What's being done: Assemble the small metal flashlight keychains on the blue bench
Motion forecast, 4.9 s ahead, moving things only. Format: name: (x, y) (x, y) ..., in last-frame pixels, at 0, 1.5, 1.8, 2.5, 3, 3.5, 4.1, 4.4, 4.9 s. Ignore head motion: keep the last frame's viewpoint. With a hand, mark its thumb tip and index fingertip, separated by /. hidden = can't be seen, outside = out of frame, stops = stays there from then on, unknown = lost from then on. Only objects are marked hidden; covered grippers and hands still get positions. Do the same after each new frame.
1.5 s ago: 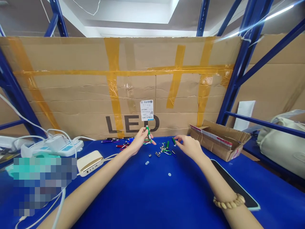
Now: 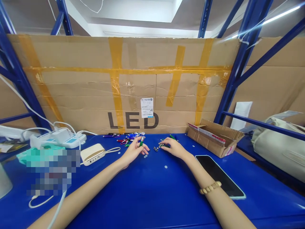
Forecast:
green metal flashlight body: (142, 142) (135, 165) (134, 163) (133, 162) (129, 170) (134, 169) (136, 166) (136, 166) (136, 164)
left hand: (145, 146)/(146, 140) (142, 163)/(138, 170) (140, 159)/(135, 168) (140, 158)/(134, 168) (137, 164)/(135, 173) (141, 164)/(139, 173) (142, 162)/(140, 171) stops
right hand: (162, 146)/(159, 144) (140, 163)/(138, 164) (146, 154)/(144, 151) (159, 149)/(160, 150) (161, 148)/(162, 148) (162, 147)/(162, 145) (163, 148)/(161, 145) (160, 148)/(159, 147) (160, 148)/(161, 149)

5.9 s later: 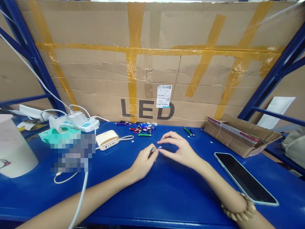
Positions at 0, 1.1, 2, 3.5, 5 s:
right hand: (161, 150)/(158, 145) (166, 142)/(164, 138) (173, 141)/(172, 141) (169, 140)/(168, 136) (160, 145)/(160, 143)

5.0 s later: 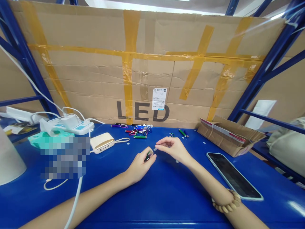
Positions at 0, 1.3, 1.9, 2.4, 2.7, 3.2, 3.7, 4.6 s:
green metal flashlight body: (148, 156) (152, 154) (152, 156) (152, 155) (150, 152) (152, 154) (154, 158) (150, 157)
left hand: (156, 154)/(152, 160) (156, 153)/(158, 159) (156, 158)/(158, 163) (154, 156)/(158, 154) (154, 152)/(157, 151) (153, 155)/(158, 154) (151, 158)/(154, 157) (152, 158)/(154, 161)
right hand: (156, 147)/(156, 145) (158, 149)/(157, 151) (157, 152)/(159, 158) (154, 146)/(164, 158) (155, 147)/(161, 154) (156, 152)/(157, 155) (152, 156)/(158, 161) (154, 157)/(157, 161)

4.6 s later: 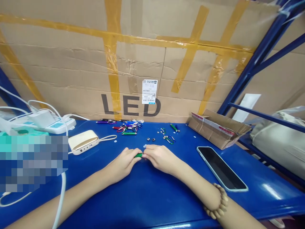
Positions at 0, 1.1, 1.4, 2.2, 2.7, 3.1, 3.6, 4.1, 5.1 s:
small silver flashlight cap: (153, 139) (153, 139) (153, 139) (153, 139) (153, 139) (153, 139) (153, 139) (151, 142) (143, 149)
left hand: (141, 156)/(143, 159) (141, 150)/(147, 148) (142, 154)/(144, 154) (140, 155)/(142, 156) (142, 155)/(147, 153) (143, 162)/(147, 164) (142, 151)/(143, 150) (142, 153)/(144, 151) (141, 150)/(144, 154)
right hand: (143, 155)/(146, 160) (142, 147)/(144, 147) (142, 151)/(143, 152) (140, 151)/(142, 156) (143, 154)/(143, 157) (142, 165)/(146, 165) (163, 138)/(163, 136) (152, 143)/(150, 140) (144, 148)/(142, 148)

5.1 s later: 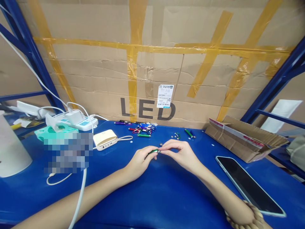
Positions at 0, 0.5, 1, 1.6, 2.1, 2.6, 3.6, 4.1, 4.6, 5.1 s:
green metal flashlight body: (153, 151) (155, 156) (155, 155) (153, 155) (157, 157) (155, 152) (152, 156) (156, 156) (151, 152) (150, 160)
small silver flashlight cap: (159, 151) (160, 156) (160, 155) (160, 154) (160, 157) (159, 153) (158, 156) (159, 154) (159, 152) (160, 160)
left hand: (157, 152)/(160, 156) (158, 157)/(163, 158) (157, 156)/(163, 154) (157, 155)/(160, 156) (156, 158)/(154, 162) (155, 154)/(159, 152) (156, 156)/(155, 159) (158, 157)/(164, 155) (158, 151)/(162, 152) (160, 160)/(162, 163)
right hand: (161, 150)/(159, 150) (161, 155)/(161, 158) (158, 157)/(162, 161) (162, 152)/(160, 156) (157, 159)/(161, 161) (157, 153)/(160, 159) (158, 155)/(161, 158) (158, 158)/(165, 163) (162, 153)/(159, 153) (160, 159)/(164, 161)

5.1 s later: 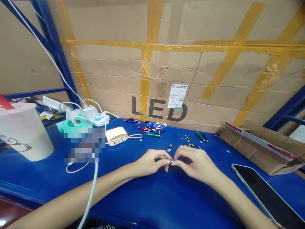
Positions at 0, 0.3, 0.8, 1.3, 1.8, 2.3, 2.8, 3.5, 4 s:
green metal flashlight body: (161, 160) (163, 163) (163, 157) (161, 152) (163, 155) (162, 158) (164, 155) (163, 158) hidden
small silver flashlight cap: (171, 162) (172, 163) (171, 156) (171, 150) (173, 153) (171, 156) (171, 156) (171, 157) hidden
left hand: (171, 162)/(173, 164) (173, 164)/(171, 167) (174, 157)/(172, 156) (171, 152)/(173, 147) (173, 156)/(173, 143) (171, 160)/(173, 149) (171, 157)/(173, 151) (170, 159)/(168, 155) (165, 161)/(173, 165)
right hand: (172, 160)/(175, 163) (171, 161)/(176, 171) (171, 152)/(174, 166) (185, 139)/(186, 151) (179, 147)/(175, 146) (169, 157)/(173, 161) (170, 155)/(177, 163) (174, 155)/(171, 159) (169, 164)/(172, 166)

